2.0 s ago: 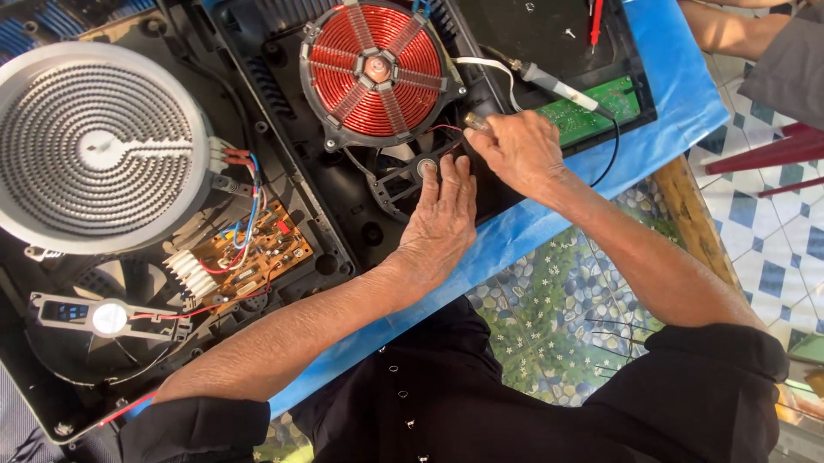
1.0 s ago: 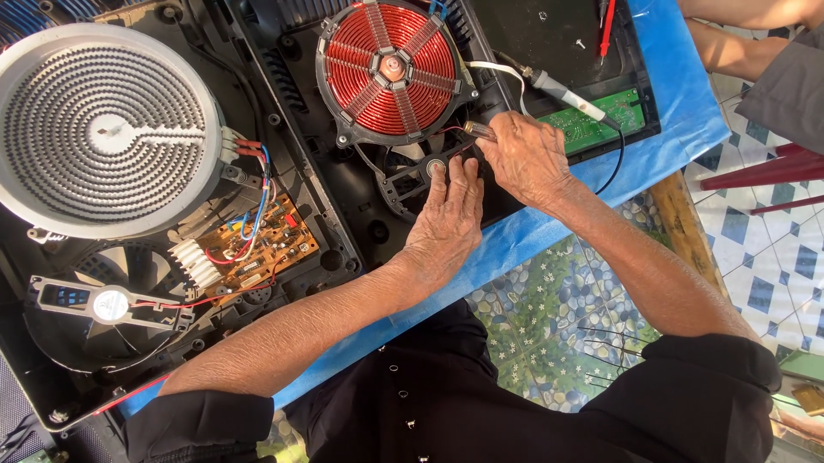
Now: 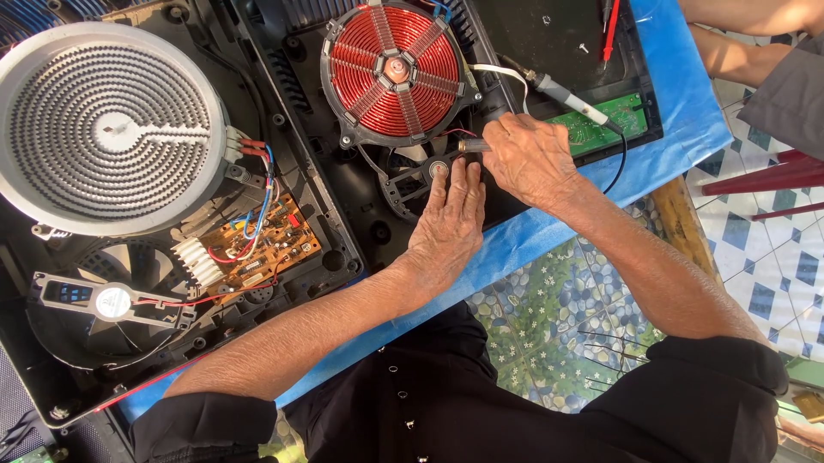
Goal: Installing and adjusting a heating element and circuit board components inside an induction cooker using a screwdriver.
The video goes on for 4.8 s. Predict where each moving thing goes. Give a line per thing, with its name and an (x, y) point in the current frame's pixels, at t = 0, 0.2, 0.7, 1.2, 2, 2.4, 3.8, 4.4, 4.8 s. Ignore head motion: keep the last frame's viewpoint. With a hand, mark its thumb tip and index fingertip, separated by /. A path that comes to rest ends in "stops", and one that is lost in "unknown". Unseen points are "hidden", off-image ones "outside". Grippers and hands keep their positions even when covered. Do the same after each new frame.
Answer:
clear-handled tester screwdriver: (476, 145) (488, 124) (483, 149) (481, 131) (481, 138) (595, 26) (407, 170) (395, 174) (395, 170)
left hand: (449, 230)/(479, 190) (448, 235)/(479, 193) (449, 234)/(479, 194) (447, 234)/(479, 195) (442, 236)/(477, 195) (447, 249)/(479, 214) (414, 266)/(428, 240) (414, 264)/(428, 239) (427, 274)/(427, 237)
right hand: (483, 150)/(498, 148) (496, 145)/(507, 161) (494, 150)/(499, 143) (491, 142)/(509, 150) (492, 146)/(500, 140) (591, 40)/(601, 51) (405, 193)/(417, 193) (394, 188)/(411, 191) (395, 187)/(416, 186)

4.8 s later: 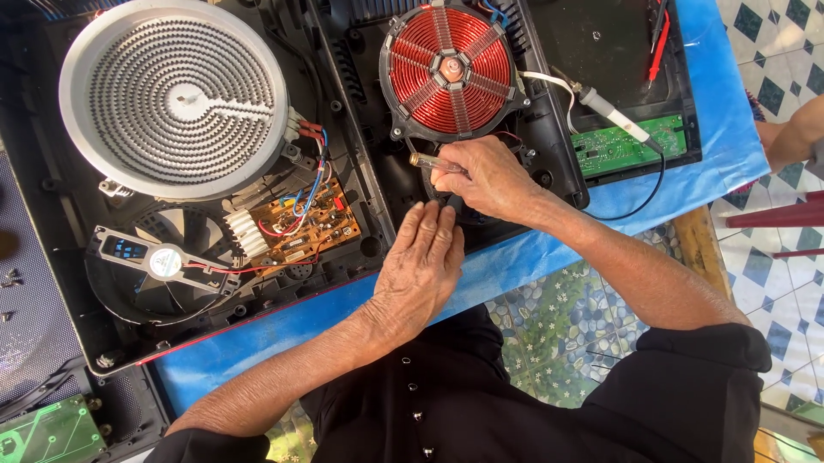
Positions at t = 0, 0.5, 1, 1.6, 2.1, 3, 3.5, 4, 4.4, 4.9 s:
clear-handled tester screwdriver: (438, 165) (437, 165) (432, 165) (428, 171) (427, 166) (406, 188) (405, 178) (409, 176) (410, 179) (410, 191)
left hand: (455, 270)/(461, 232) (456, 271)/(444, 222) (455, 269)/(442, 221) (455, 269)/(441, 222) (455, 267)/(441, 226) (460, 262)/(446, 225) stops
right hand: (435, 181)/(457, 182) (437, 177)/(453, 184) (438, 177)/(453, 177) (436, 188)/(451, 184) (439, 181)/(453, 180) (421, 193)/(434, 184) (423, 190)/(435, 188) (424, 189)/(435, 176) (430, 187)/(435, 185) (448, 184)/(446, 187)

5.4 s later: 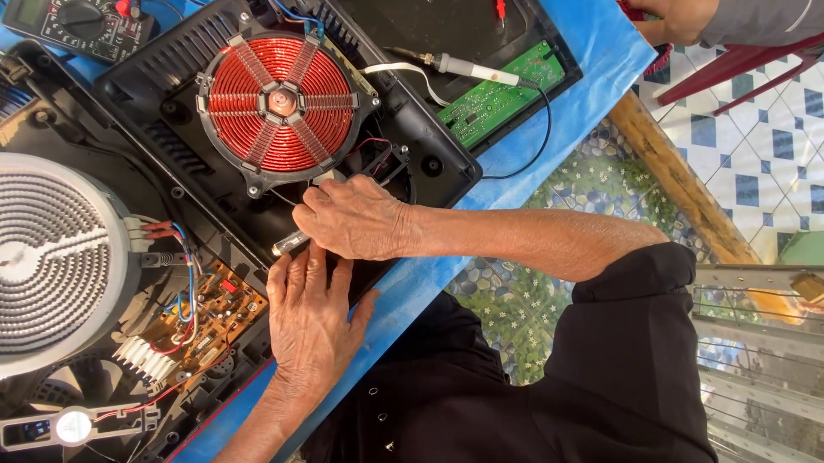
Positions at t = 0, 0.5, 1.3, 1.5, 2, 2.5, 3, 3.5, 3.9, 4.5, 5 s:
clear-handled tester screwdriver: (292, 242) (289, 231) (290, 236) (291, 241) (289, 237) (288, 239) (307, 223) (299, 222) (304, 212) (307, 200) (375, 231)
left hand: (372, 287)/(341, 255) (373, 287)/(342, 253) (374, 286)/(343, 259) (373, 286)/(342, 259) (374, 288)/(340, 256) (372, 288)/(339, 257) (375, 294)/(338, 259) (375, 292)/(341, 256) (375, 292)/(340, 258) (359, 292)/(339, 271) (294, 246)/(287, 237)
right hand: (321, 207)/(330, 223) (310, 218)/(326, 217) (331, 235)/(319, 216) (338, 232)/(320, 218) (332, 229)/(324, 219) (320, 231)/(320, 220) (314, 215)/(321, 206) (319, 218)/(333, 209) (308, 225)/(340, 212) (303, 210)/(326, 201) (332, 234)/(325, 217)

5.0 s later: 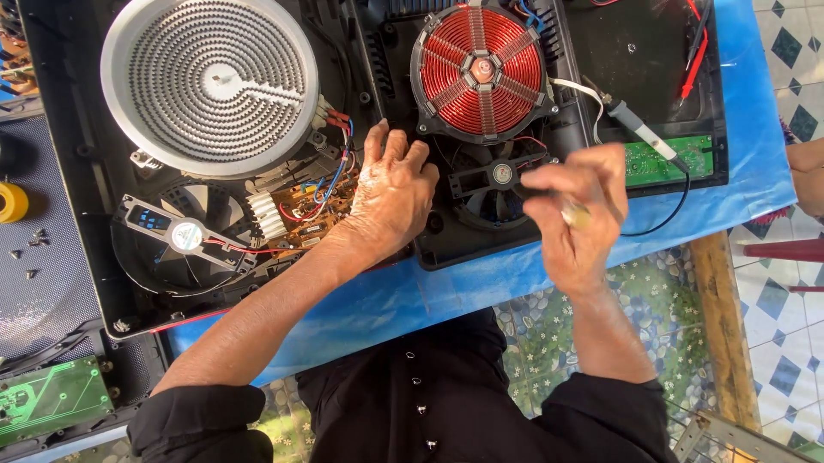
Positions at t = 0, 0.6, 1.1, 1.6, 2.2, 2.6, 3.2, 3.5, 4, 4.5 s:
clear-handled tester screwdriver: (566, 210) (478, 214) (481, 213) (482, 211) (493, 210) (560, 186) (509, 206) (507, 168) (483, 161) (467, 167)
left hand: (421, 195)/(422, 185) (418, 184)/(433, 180) (420, 191)/(433, 180) (427, 181)/(438, 180) (436, 179)/(438, 179) (460, 184)/(466, 183) (476, 181)/(477, 190) (478, 264)/(457, 237) (472, 279)/(463, 232) (468, 275)/(463, 233)
right hand: (531, 193)/(523, 178) (455, 193)/(458, 193) (454, 194)/(458, 191) (453, 193)/(459, 191) (462, 192)/(470, 190) (539, 171)/(531, 167) (484, 172)/(481, 180) (477, 181)/(483, 172) (461, 189)/(464, 181) (458, 183)/(465, 184)

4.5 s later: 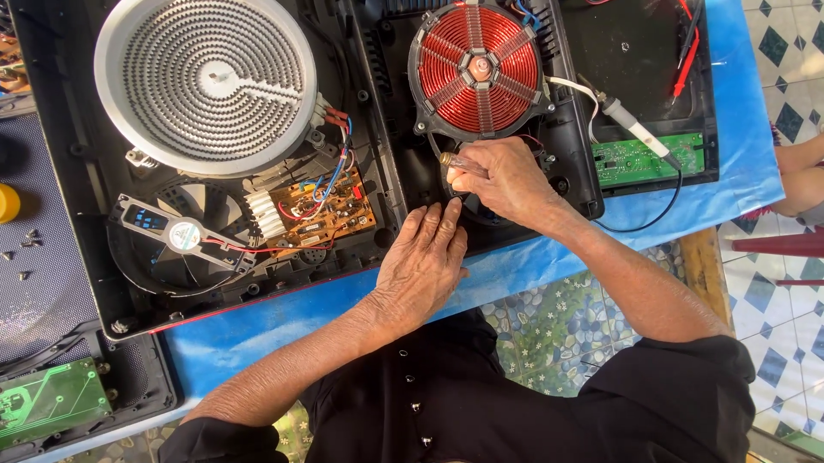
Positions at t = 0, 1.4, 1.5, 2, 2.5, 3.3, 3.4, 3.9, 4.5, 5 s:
clear-handled tester screwdriver: (463, 163) (446, 178) (443, 178) (432, 174) (429, 174) (447, 183) (446, 187) (444, 184) (456, 161) (460, 177)
right hand: (454, 180)/(461, 180) (454, 186)/(461, 179) (458, 187)/(461, 180) (450, 184)/(449, 177) (448, 184)/(448, 178) (457, 183)/(466, 180) (459, 189)/(466, 184) (459, 187)/(471, 184) (465, 177)/(488, 187) (458, 180)/(467, 179)

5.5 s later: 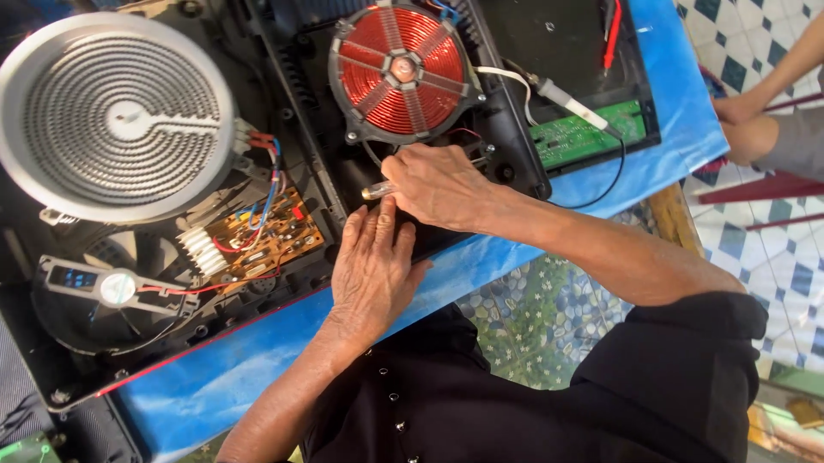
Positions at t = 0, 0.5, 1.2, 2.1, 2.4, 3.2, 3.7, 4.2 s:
clear-handled tester screwdriver: (379, 190) (386, 175) (375, 192) (377, 194) (376, 186) (379, 184) (376, 186) (413, 145)
left hand: (427, 266)/(406, 230) (427, 265)/(407, 229) (426, 264)/(405, 227) (429, 262)/(406, 229) (426, 263)/(405, 228) (425, 263)/(404, 230) (417, 271)/(402, 235) (405, 300)/(408, 252)
right hand: (396, 189)/(398, 176) (395, 188)/(406, 173) (395, 186)/(405, 183) (392, 181)/(407, 183) (387, 185)/(408, 182) (386, 180)/(409, 179) (390, 187)/(406, 182) (409, 163)/(416, 154)

